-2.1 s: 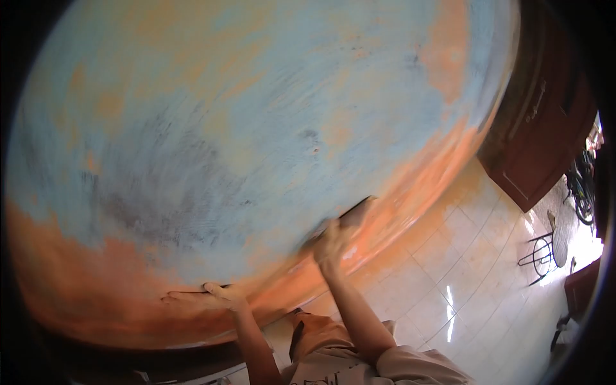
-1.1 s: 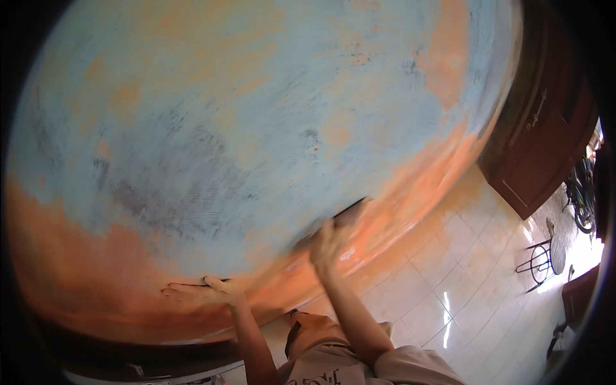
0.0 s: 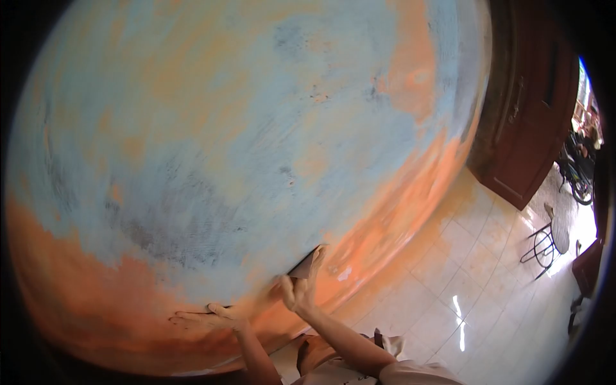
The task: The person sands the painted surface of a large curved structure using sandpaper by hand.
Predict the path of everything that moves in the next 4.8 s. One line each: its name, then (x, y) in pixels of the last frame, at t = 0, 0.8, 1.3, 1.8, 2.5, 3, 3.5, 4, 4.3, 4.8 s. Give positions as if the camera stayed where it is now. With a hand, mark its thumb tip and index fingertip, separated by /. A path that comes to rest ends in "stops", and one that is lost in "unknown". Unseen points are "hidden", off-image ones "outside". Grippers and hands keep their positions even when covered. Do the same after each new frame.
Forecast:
dark folded sandpaper sheet: (306, 264) (303, 267) (338, 233) (287, 279) (276, 277) (330, 240) (305, 263) (307, 260) (308, 253) (305, 281)
right hand: (288, 267)/(322, 242) (281, 273)/(314, 249) (301, 251)/(327, 233) (270, 285)/(305, 256) (257, 290)/(286, 261) (304, 253)/(317, 240) (282, 270)/(319, 244) (283, 269)/(319, 247) (280, 262)/(325, 235) (291, 289)/(314, 265)

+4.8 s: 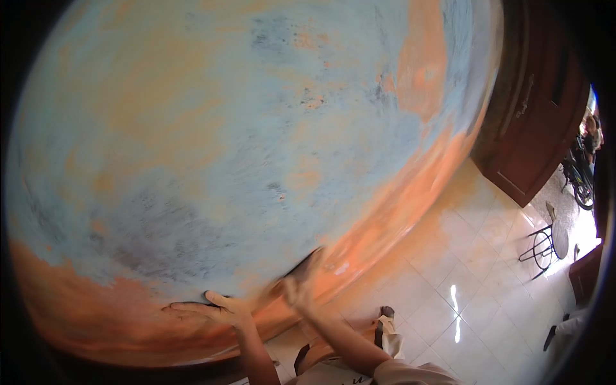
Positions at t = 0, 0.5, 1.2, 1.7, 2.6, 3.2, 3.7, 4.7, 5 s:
dark folded sandpaper sheet: (304, 267) (331, 246) (324, 259) (325, 255) (314, 270) (345, 237) (311, 270) (309, 265) (329, 244)
left hand: (203, 293)/(169, 303) (265, 255)/(208, 275) (278, 259)/(214, 269) (272, 266)/(204, 274) unknown
right hand: (289, 274)/(314, 251) (299, 263)/(314, 245) (297, 267)/(330, 244) (299, 266)/(333, 240) (294, 276)/(327, 253) (320, 244)/(351, 225) (296, 275)/(324, 254) (296, 268)/(326, 249) (310, 250)/(336, 229)

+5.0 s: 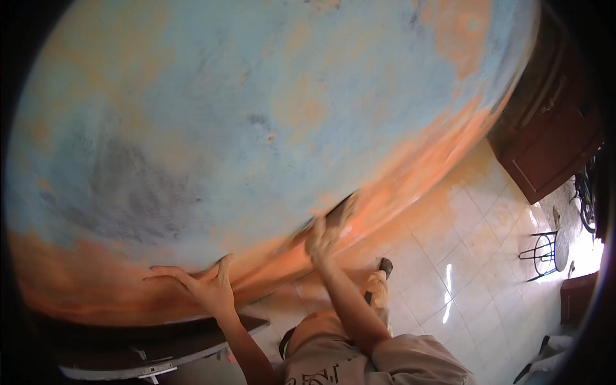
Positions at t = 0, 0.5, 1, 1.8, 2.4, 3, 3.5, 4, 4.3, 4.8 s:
dark folded sandpaper sheet: (339, 213) (325, 223) (348, 205) (316, 235) (346, 204) (327, 219) (315, 228) (294, 248) (283, 255) (283, 246)
right hand: (317, 217)/(349, 195) (304, 231)/(335, 208) (324, 208)/(360, 188) (304, 236)/(333, 214) (321, 208)/(357, 189) (303, 225)/(341, 203) (291, 231)/(330, 211) (275, 253)/(301, 232) (270, 266)/(286, 244) (252, 270)/(277, 238)

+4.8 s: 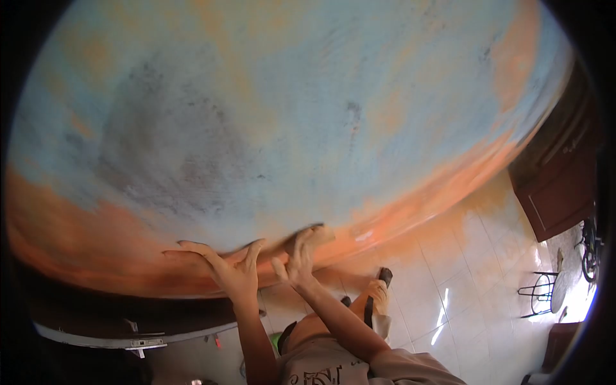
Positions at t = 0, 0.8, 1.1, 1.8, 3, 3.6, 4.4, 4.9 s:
dark folded sandpaper sheet: (308, 239) (303, 236) (314, 240) (329, 247) (331, 236) (347, 235) (300, 251) (330, 237)
left hand: (262, 242)/(184, 241) (256, 243)/(181, 242) (256, 238)/(180, 237) (169, 260)/(124, 270) (164, 252)/(123, 250) (162, 256)/(120, 252) (166, 260)/(127, 255) (167, 258)/(127, 259)
right hand: (271, 258)/(304, 229) (262, 264)/(280, 232) (279, 258)/(302, 233) (295, 252)/(331, 232) (303, 240)/(335, 229) (316, 240)/(332, 226) (306, 238)/(320, 227) (290, 244)/(329, 228)

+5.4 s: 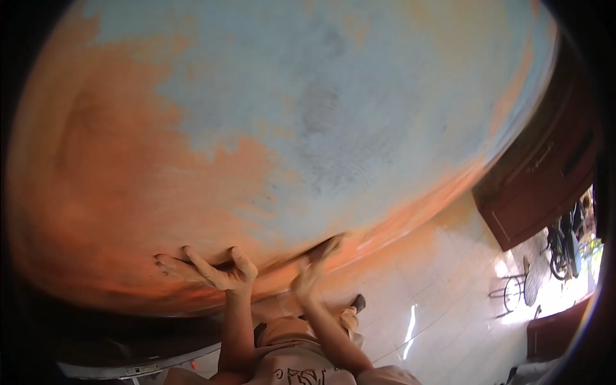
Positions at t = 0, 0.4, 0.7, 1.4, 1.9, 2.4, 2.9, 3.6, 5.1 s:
dark folded sandpaper sheet: (324, 248) (319, 251) (314, 250) (335, 243) (358, 236) (370, 233) (371, 228) (366, 231) (333, 246)
left hand: (234, 246)/(181, 246) (241, 248)/(188, 243) (243, 248)/(194, 243) (244, 251)/(199, 245) (244, 256)/(204, 248) (247, 254)/(209, 247) (251, 245)/(215, 237) (246, 250)/(210, 241) (235, 250)/(195, 239)
right hand: (306, 254)/(336, 237) (303, 257)/(335, 239) (304, 259)/(336, 237) (321, 248)/(333, 231) (354, 235)/(362, 222) (381, 222)/(373, 210) (384, 211)/(372, 206) (359, 231)/(352, 227) (324, 244)/(331, 238)

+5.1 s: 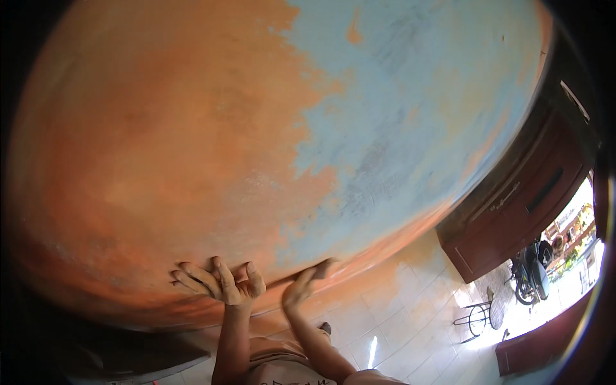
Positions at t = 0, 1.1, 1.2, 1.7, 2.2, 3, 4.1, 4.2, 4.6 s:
dark folded sandpaper sheet: (318, 270) (307, 267) (360, 246) (331, 258) (289, 276) (307, 272) (329, 263) (308, 270) (314, 265)
right hand: (311, 267)/(315, 263) (296, 275)/(312, 260) (348, 244)/(350, 239) (313, 263)/(334, 251) (273, 283)/(293, 265) (292, 278)/(309, 263) (315, 267)/(322, 256) (304, 271)/(314, 258) (308, 265)/(320, 253)

